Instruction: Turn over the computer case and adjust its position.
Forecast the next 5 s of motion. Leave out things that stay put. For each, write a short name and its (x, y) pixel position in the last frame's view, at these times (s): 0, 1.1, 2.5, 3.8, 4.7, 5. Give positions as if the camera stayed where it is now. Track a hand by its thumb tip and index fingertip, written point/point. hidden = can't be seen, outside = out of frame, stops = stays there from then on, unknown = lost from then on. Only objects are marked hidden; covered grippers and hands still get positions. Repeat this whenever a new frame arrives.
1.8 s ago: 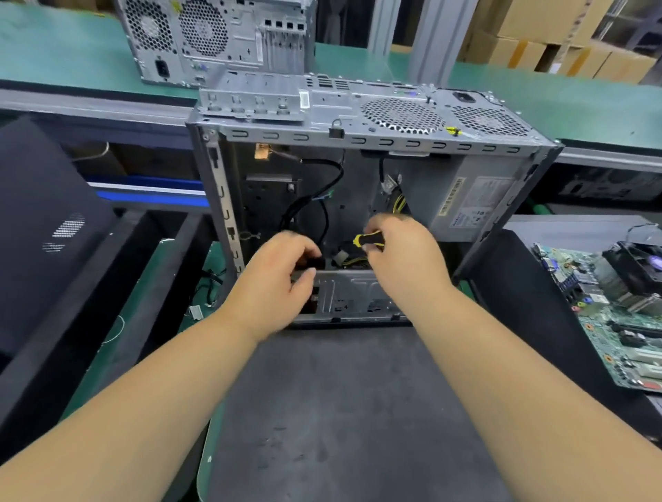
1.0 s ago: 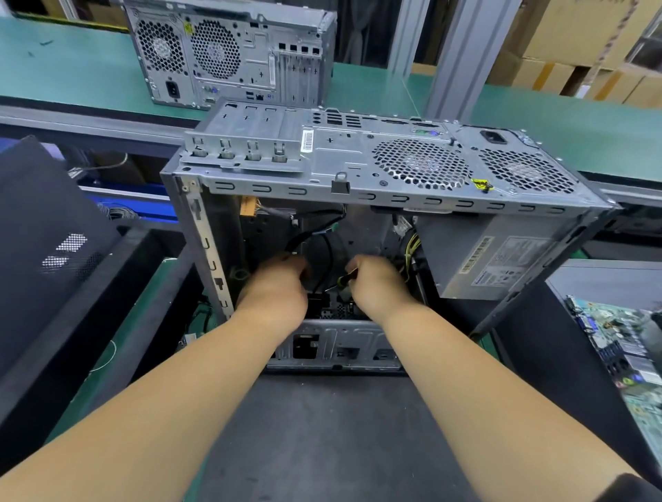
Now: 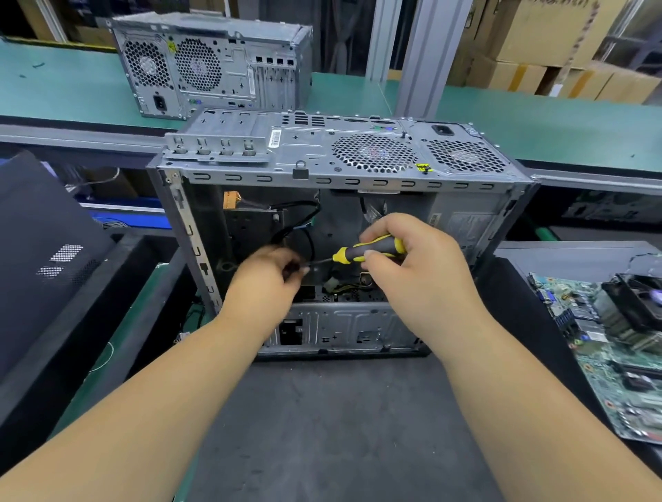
open metal computer case: (336, 228) (336, 228) (341, 227) (347, 197) (354, 214) (354, 214)
yellow and black screwdriver: (354, 254) (253, 332) (352, 397) (352, 397) (459, 382) (484, 392)
left hand: (303, 267)/(301, 259) (139, 397)/(146, 371) (253, 356)/(240, 333) (275, 303)/(249, 291) (331, 352)/(332, 354) (384, 366)/(389, 366)
right hand: (374, 254)/(362, 245) (237, 317)/(251, 328) (396, 355)/(430, 337) (405, 322)/(423, 319) (455, 378)/(469, 381) (493, 395)/(495, 385)

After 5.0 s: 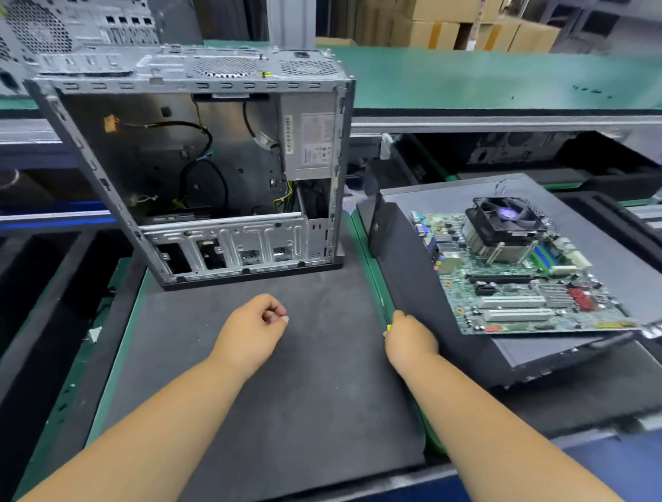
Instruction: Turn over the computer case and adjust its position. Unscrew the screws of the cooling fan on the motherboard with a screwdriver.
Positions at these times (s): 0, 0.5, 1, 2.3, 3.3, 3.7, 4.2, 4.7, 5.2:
green motherboard with cooling fan: (514, 271) (514, 271) (504, 273) (295, 308) (238, 378) (240, 378) (243, 379) (242, 375) (256, 362)
green RAM stick: (543, 256) (543, 256) (543, 256) (319, 255) (252, 330) (249, 331) (261, 326) (248, 322) (233, 320)
left hand: (281, 318)/(283, 317) (366, 289)/(376, 291) (447, 287)/(446, 281) (217, 361)/(222, 338) (159, 438)/(166, 429) (130, 364)/(146, 363) (180, 325)/(196, 314) (170, 343)/(168, 346) (176, 385)/(169, 384)
right hand: (394, 328)/(398, 320) (416, 309)/(389, 284) (581, 271)/(598, 268) (373, 255)/(389, 280) (297, 333)/(309, 340) (319, 342)/(339, 333) (310, 382)/(344, 373) (298, 350)/(341, 324) (291, 311)/(318, 283)

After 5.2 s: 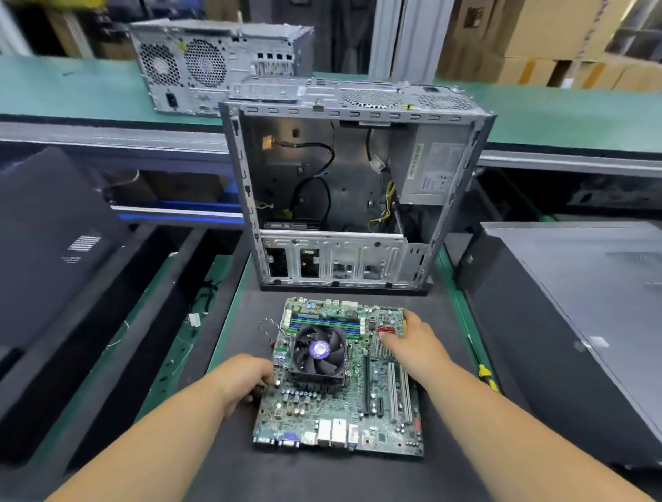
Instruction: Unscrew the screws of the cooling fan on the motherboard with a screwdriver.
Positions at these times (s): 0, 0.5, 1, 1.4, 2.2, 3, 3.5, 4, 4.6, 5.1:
green RAM stick: (325, 329) (330, 336) (330, 334) (330, 334) (327, 325) (327, 326) (321, 323) (328, 298) (456, 291) (452, 299)
left hand: (275, 381)/(268, 378) (266, 390)/(269, 383) (261, 385)/(265, 387) (250, 358)/(260, 359) (295, 320)/(285, 317) (292, 322)/(289, 324) (291, 321)/(288, 323) (285, 310)/(286, 319) stops
right hand: (380, 330)/(406, 307) (400, 327)/(414, 318) (419, 356)/(418, 346) (413, 342)/(413, 346) (368, 319)/(370, 337) (372, 321)/(377, 333) (357, 317)/(356, 316) (359, 305)/(356, 305) (467, 314)/(464, 313) (470, 324)/(463, 315)

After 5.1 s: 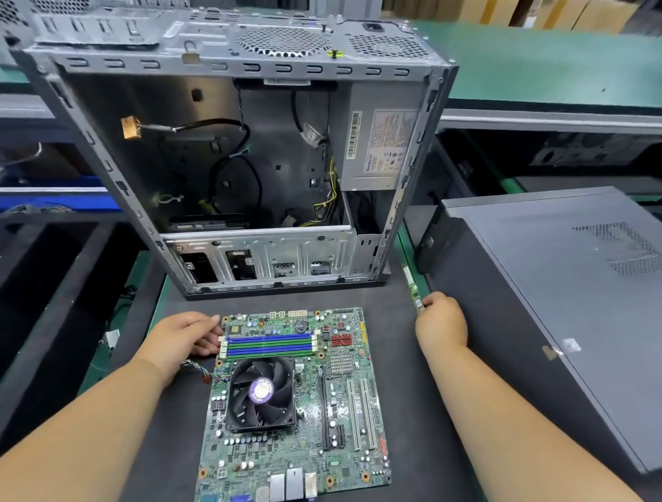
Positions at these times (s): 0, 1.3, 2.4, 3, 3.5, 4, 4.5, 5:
green RAM stick: (413, 289) (397, 287) (392, 292) (401, 283) (385, 283) (170, 302) (100, 337) (135, 309)
left hand: (216, 319)/(218, 334) (225, 328)/(222, 340) (229, 334)/(210, 345) (228, 301)/(229, 318) (283, 313)/(287, 318) (172, 346)/(163, 352) (106, 349)/(95, 364) (134, 324)/(123, 327)
right hand: (431, 314)/(425, 303) (407, 308)/(412, 300) (336, 307)/(338, 315) (410, 301)/(420, 300) (381, 304)/(382, 305) (179, 337)/(174, 343) (128, 365)/(113, 370) (152, 376)/(137, 379)

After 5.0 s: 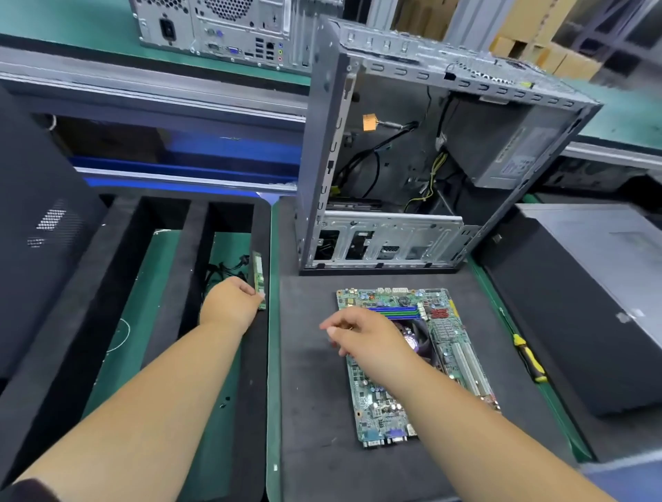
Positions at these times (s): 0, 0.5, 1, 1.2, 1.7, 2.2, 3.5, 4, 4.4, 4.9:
yellow and black screwdriver: (522, 348) (522, 348) (522, 348) (509, 326) (513, 323) (482, 302) (460, 300) (449, 297) stops
left hand: (259, 293)/(252, 295) (322, 312)/(325, 312) (349, 333)/(350, 328) (363, 336)/(371, 330) (463, 368)/(431, 304) (462, 372)/(417, 325) (447, 362)/(411, 313) (442, 361)/(411, 308) stops
right hand: (332, 327)/(322, 329) (401, 303)/(392, 303) (465, 325)/(459, 326) (509, 347)/(516, 337) (526, 330)/(530, 319) (493, 293)/(505, 284) (459, 281)/(471, 298) (462, 254)/(452, 278) (457, 258)/(451, 272) (459, 255)/(459, 268)

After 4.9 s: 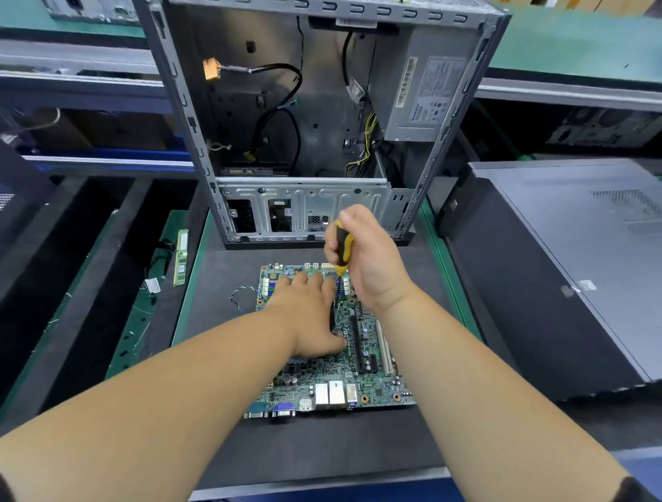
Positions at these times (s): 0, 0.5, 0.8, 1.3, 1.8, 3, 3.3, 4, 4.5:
left hand: (348, 337)/(331, 278) (348, 338)/(330, 280) (347, 338)/(333, 276) (346, 337)/(331, 277) (347, 338)/(331, 280) (346, 339)/(330, 283) (346, 338)/(331, 278) (346, 338)/(330, 277) (346, 342)/(325, 293)
right hand: (340, 218)/(343, 232) (347, 216)/(345, 233) (351, 215)/(331, 236) (336, 219)/(330, 240) (345, 222)/(338, 233) (355, 215)/(325, 240) (349, 219)/(343, 233) (362, 210)/(332, 238) (360, 227)/(336, 247)

